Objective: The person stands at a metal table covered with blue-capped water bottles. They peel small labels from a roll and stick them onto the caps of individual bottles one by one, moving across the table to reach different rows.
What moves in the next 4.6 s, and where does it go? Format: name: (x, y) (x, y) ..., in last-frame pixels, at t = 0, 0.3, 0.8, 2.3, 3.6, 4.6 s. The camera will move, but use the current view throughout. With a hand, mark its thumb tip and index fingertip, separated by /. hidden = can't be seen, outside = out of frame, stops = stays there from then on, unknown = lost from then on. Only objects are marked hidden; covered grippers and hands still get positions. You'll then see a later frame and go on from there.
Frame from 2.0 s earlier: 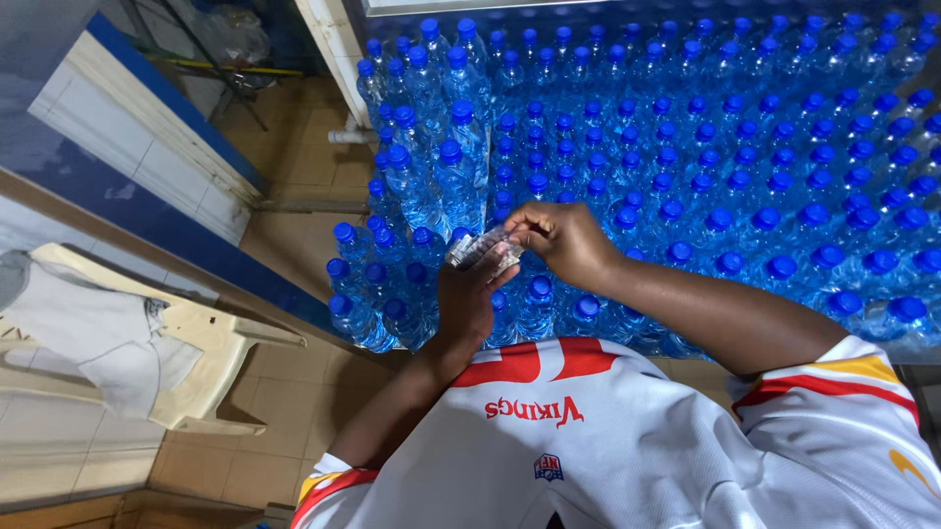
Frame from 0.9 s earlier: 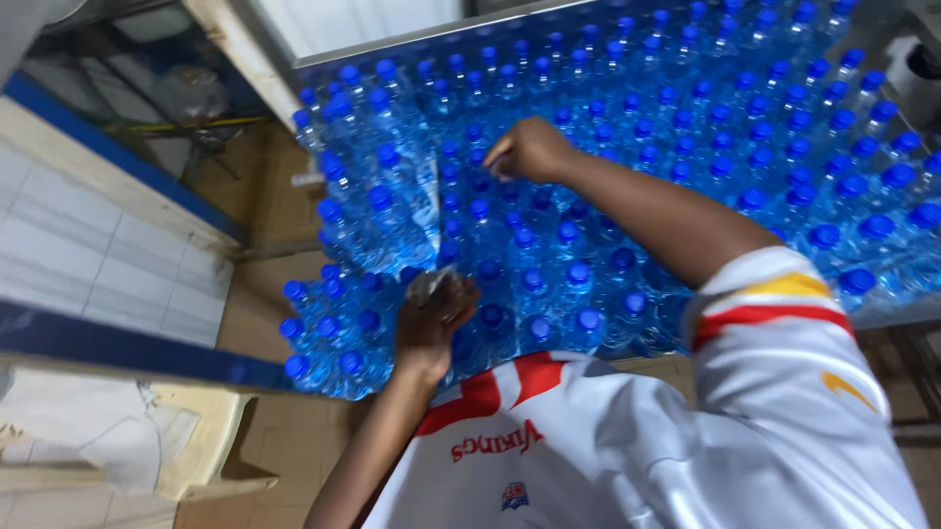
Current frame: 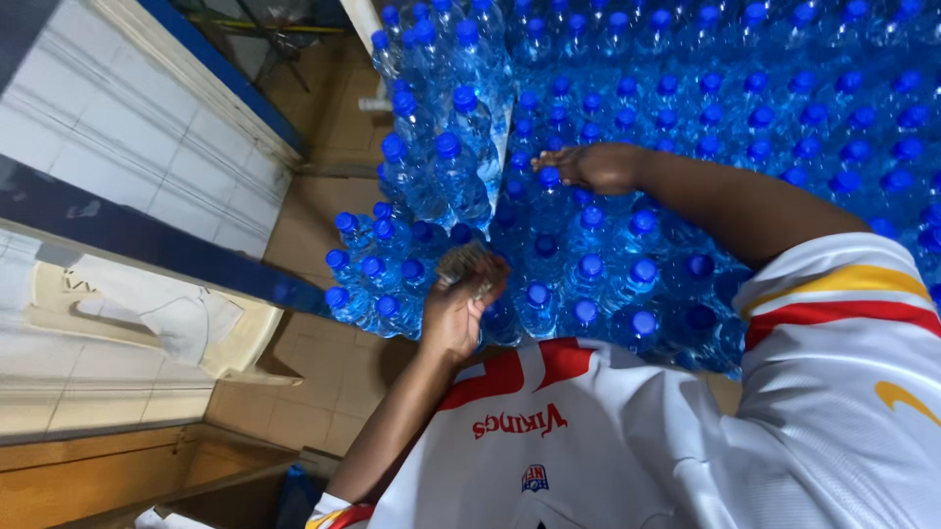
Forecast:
bundle of small clear plastic labels: (470, 266) (467, 260) (480, 286) (437, 276) (447, 256) (462, 256)
left hand: (486, 273)/(484, 262) (481, 265)/(484, 254) (513, 301)/(516, 292) (445, 278)/(452, 271) (469, 259)/(463, 254) (466, 257)/(468, 252)
right hand: (557, 192)/(559, 194) (577, 160)/(524, 109) (519, 295)/(520, 302) (487, 169)/(482, 161) (465, 254)/(466, 253) (542, 133)/(536, 131)

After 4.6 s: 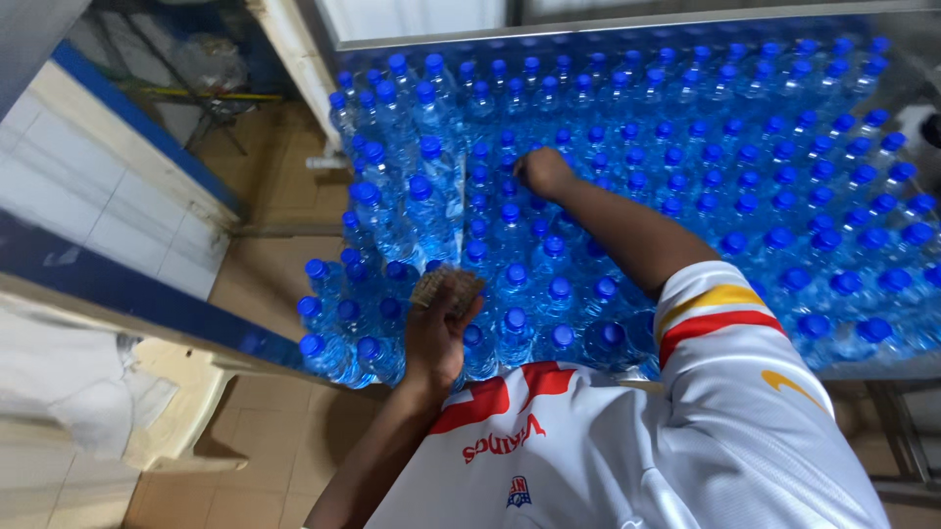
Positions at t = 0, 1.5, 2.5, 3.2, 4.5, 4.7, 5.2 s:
bundle of small clear plastic labels: (445, 289) (436, 290) (487, 319) (501, 317) (423, 305) (417, 300) (416, 296)
left hand: (449, 290)/(450, 285) (437, 293)/(436, 287) (512, 336)/(511, 326) (522, 334)/(522, 329) (433, 307)/(440, 298) (424, 298)/(430, 293) (432, 292)/(434, 287)
right hand: (504, 176)/(498, 175) (468, 168)/(465, 172) (520, 333)/(528, 331) (529, 361)/(531, 356) (470, 197)/(463, 178) (468, 191)/(459, 174) (430, 289)/(433, 278)

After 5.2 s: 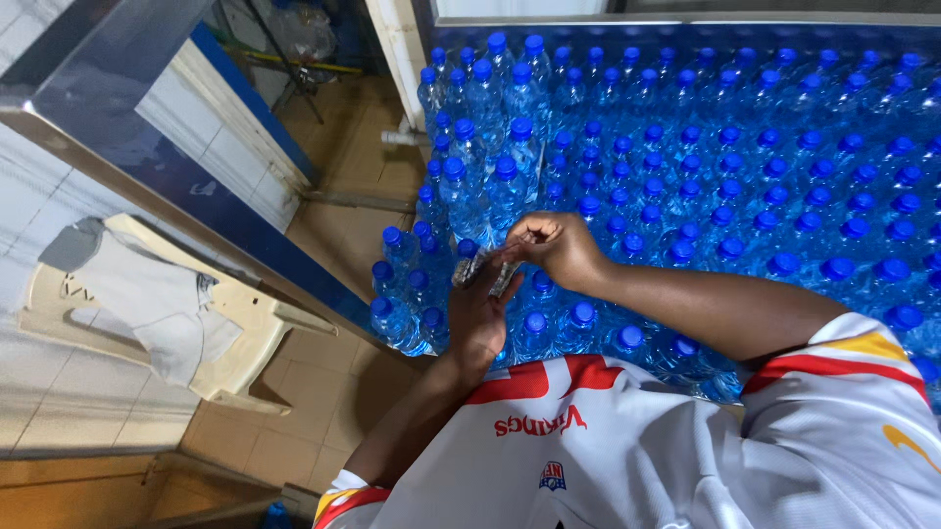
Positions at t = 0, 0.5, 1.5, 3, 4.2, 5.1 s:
bundle of small clear plastic labels: (484, 269) (484, 272) (466, 292) (492, 277) (505, 285) (500, 288)
left hand: (499, 267)/(502, 263) (500, 267)/(500, 268) (487, 287)/(484, 288) (514, 276)/(512, 271) (515, 277)/(521, 281) (505, 289)/(510, 282)
right hand: (499, 264)/(503, 254) (519, 271)/(525, 262) (546, 135)/(552, 128) (518, 267)/(512, 263) (589, 149)/(586, 150) (589, 148)/(584, 139)

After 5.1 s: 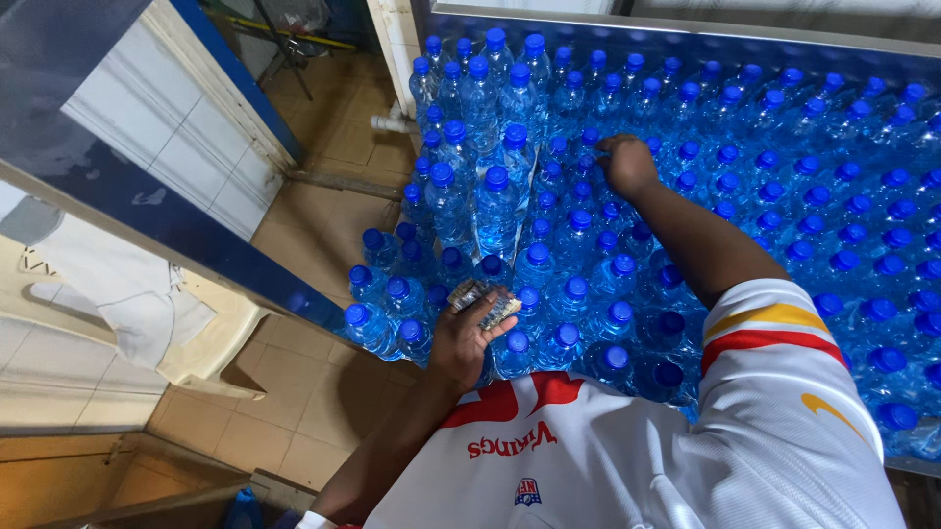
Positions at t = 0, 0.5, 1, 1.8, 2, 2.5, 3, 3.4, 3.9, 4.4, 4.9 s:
bundle of small clear plastic labels: (484, 301) (478, 296) (477, 292) (479, 302) (477, 307) (472, 313) (473, 312) (473, 315) (472, 317) (554, 357) (790, 448)
left hand: (489, 303)/(496, 296) (481, 304)/(485, 297) (496, 291)/(489, 285) (510, 303)/(504, 305) (499, 311)/(503, 309) (499, 317)/(500, 317) (500, 318)/(499, 315) (498, 322)/(497, 318) (503, 324)/(499, 322) (581, 387)/(579, 379) (833, 513)/(825, 480)
right hand: (588, 157)/(583, 146) (593, 175)/(570, 163) (509, 282)/(508, 254) (559, 267)/(518, 261) (590, 126)/(587, 123) (600, 119)/(600, 114) (604, 122)/(588, 116) (579, 122)/(583, 137) (579, 126)/(606, 97) (597, 422)/(614, 390) (819, 473)/(838, 470)

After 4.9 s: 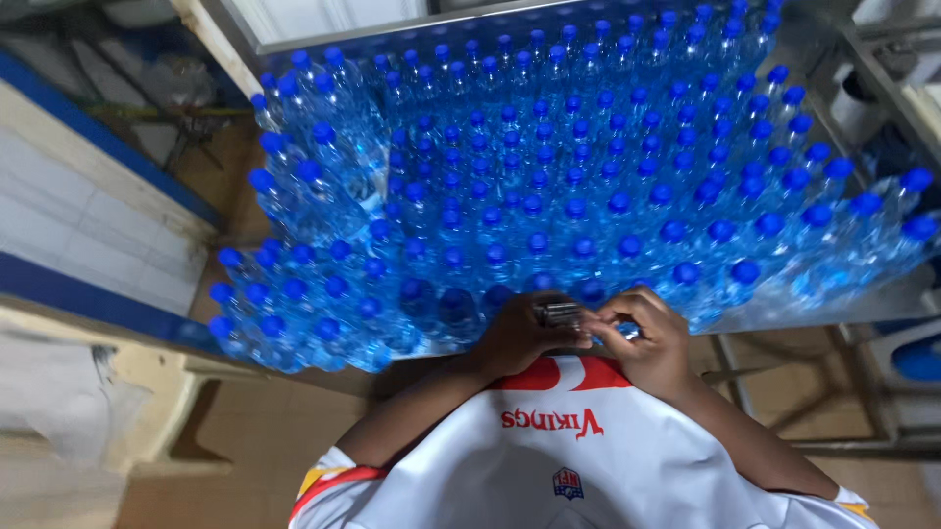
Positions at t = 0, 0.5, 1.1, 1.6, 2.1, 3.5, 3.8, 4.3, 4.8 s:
bundle of small clear plastic labels: (560, 313) (617, 292) (535, 287) (453, 270) (453, 278) (436, 268) (427, 265) (426, 262) (424, 253)
left hand: (591, 351)/(587, 329) (654, 308)/(644, 298) (563, 291)/(553, 284) (465, 270)/(469, 262) (463, 272)/(463, 268) (458, 254)/(463, 269) (448, 254)/(444, 254) (442, 254)/(436, 251) (432, 245)/(427, 239)
right hand: (589, 327)/(601, 319) (665, 297)/(672, 289) (607, 313)/(590, 309) (457, 202)/(449, 199) (463, 191)/(445, 194) (481, 230)/(470, 239) (448, 171)/(445, 168) (442, 177)/(435, 169) (433, 180)/(413, 145)

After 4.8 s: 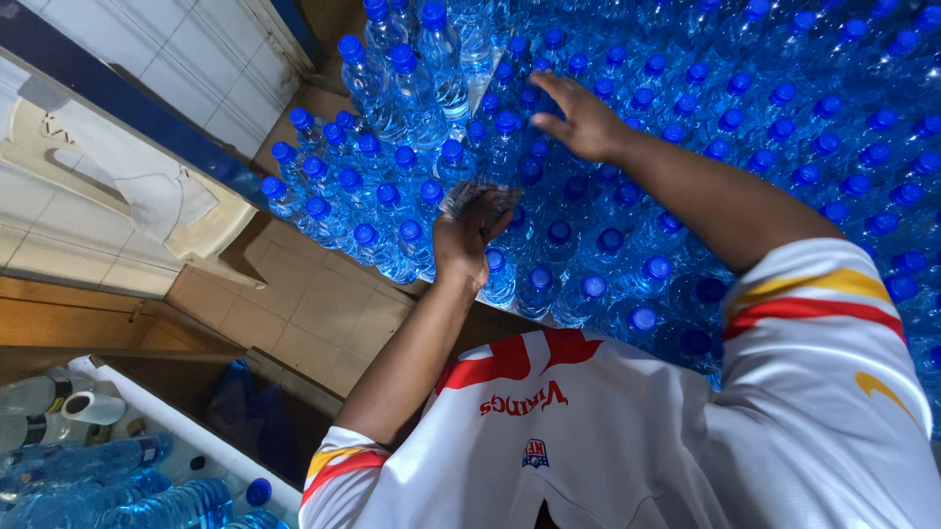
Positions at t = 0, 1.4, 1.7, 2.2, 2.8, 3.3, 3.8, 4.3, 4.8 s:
left hand: (491, 197)/(489, 188) (500, 206)/(503, 203) (495, 206)/(498, 203) (492, 198)/(490, 197) (491, 194)/(483, 193) (496, 207)/(493, 204) stops
right hand: (522, 127)/(518, 74) (562, 81)/(545, 86) (559, 91)/(536, 63) (515, 193)/(500, 163) (521, 185)/(500, 191) (581, 63)/(577, 56) (568, 60)/(574, 38) (579, 54)/(569, 38) (548, 87)/(575, 34)

